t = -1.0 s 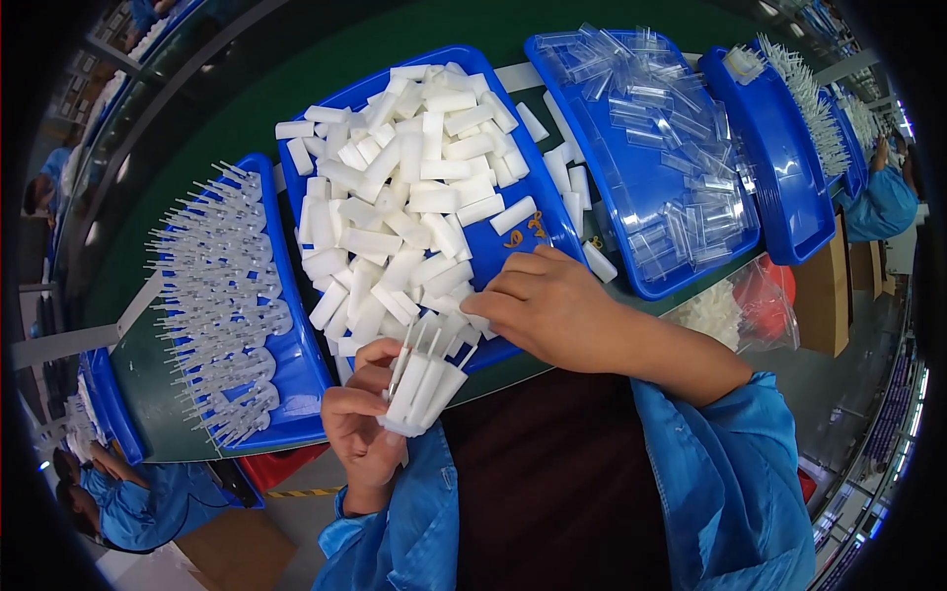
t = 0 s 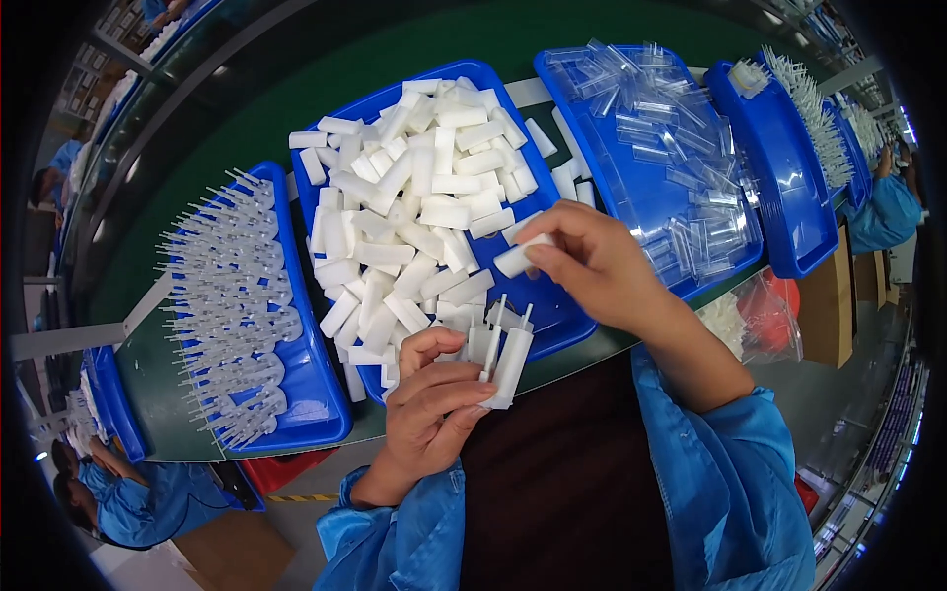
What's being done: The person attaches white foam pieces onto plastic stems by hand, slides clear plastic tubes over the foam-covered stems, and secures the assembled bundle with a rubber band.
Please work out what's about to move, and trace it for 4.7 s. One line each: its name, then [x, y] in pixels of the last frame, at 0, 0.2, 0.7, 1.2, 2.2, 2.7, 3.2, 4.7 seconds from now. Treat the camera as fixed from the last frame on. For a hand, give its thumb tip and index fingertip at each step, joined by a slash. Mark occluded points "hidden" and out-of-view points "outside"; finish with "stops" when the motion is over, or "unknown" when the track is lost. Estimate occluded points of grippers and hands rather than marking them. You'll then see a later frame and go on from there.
white plastic multi-stem holder with foam pieces: [496, 362] [511, 353] [527, 354] [533, 359] [462, 382] [516, 383] [528, 378] [552, 334]
white foam piece: [521, 257] [553, 274] [555, 289] [559, 317] hidden hidden hidden hidden
white foam piece: [506, 318] [506, 318] [506, 318] [506, 318] [510, 319] [527, 288] [548, 296] hidden
left hand: [493, 406]/[492, 388] [510, 403]/[513, 386] [522, 401]/[528, 384] [529, 404]/[539, 392] [464, 429]/[434, 403] [510, 435]/[509, 414] [520, 430]/[521, 407] [536, 385]/[523, 355]
right hand: [532, 254]/[527, 240] [568, 243]/[547, 248] [567, 270]/[549, 258] [571, 307]/[561, 292] [519, 333]/[517, 312] [540, 295]/[535, 279] [556, 297]/[559, 288] [571, 341]/[569, 323]

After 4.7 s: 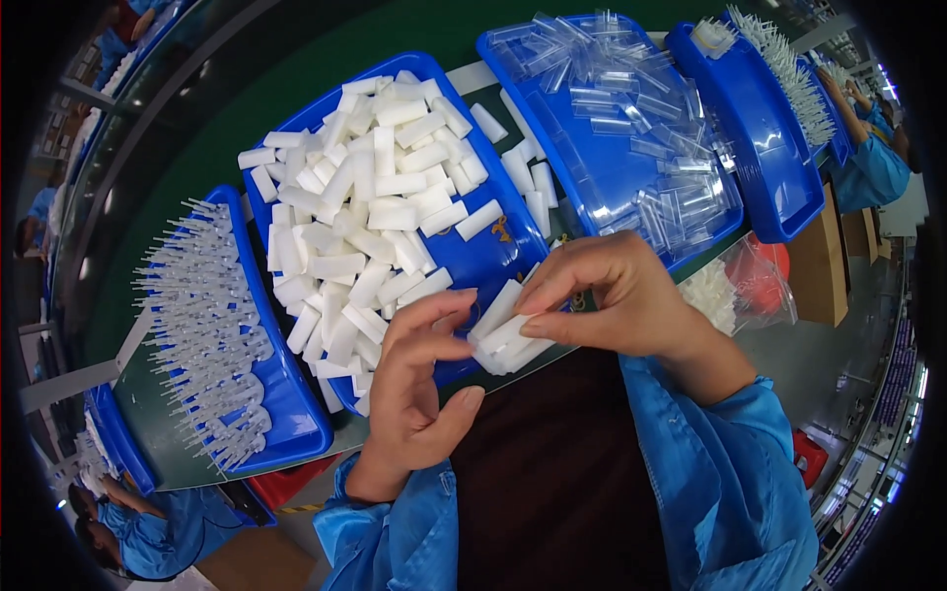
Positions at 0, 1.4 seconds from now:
white plastic multi-stem holder with foam pieces: [511, 334] [463, 326]
left hand: [500, 388]/[480, 360] [476, 335]/[467, 310]
right hand: [533, 339]/[528, 321] [612, 154]/[606, 132]

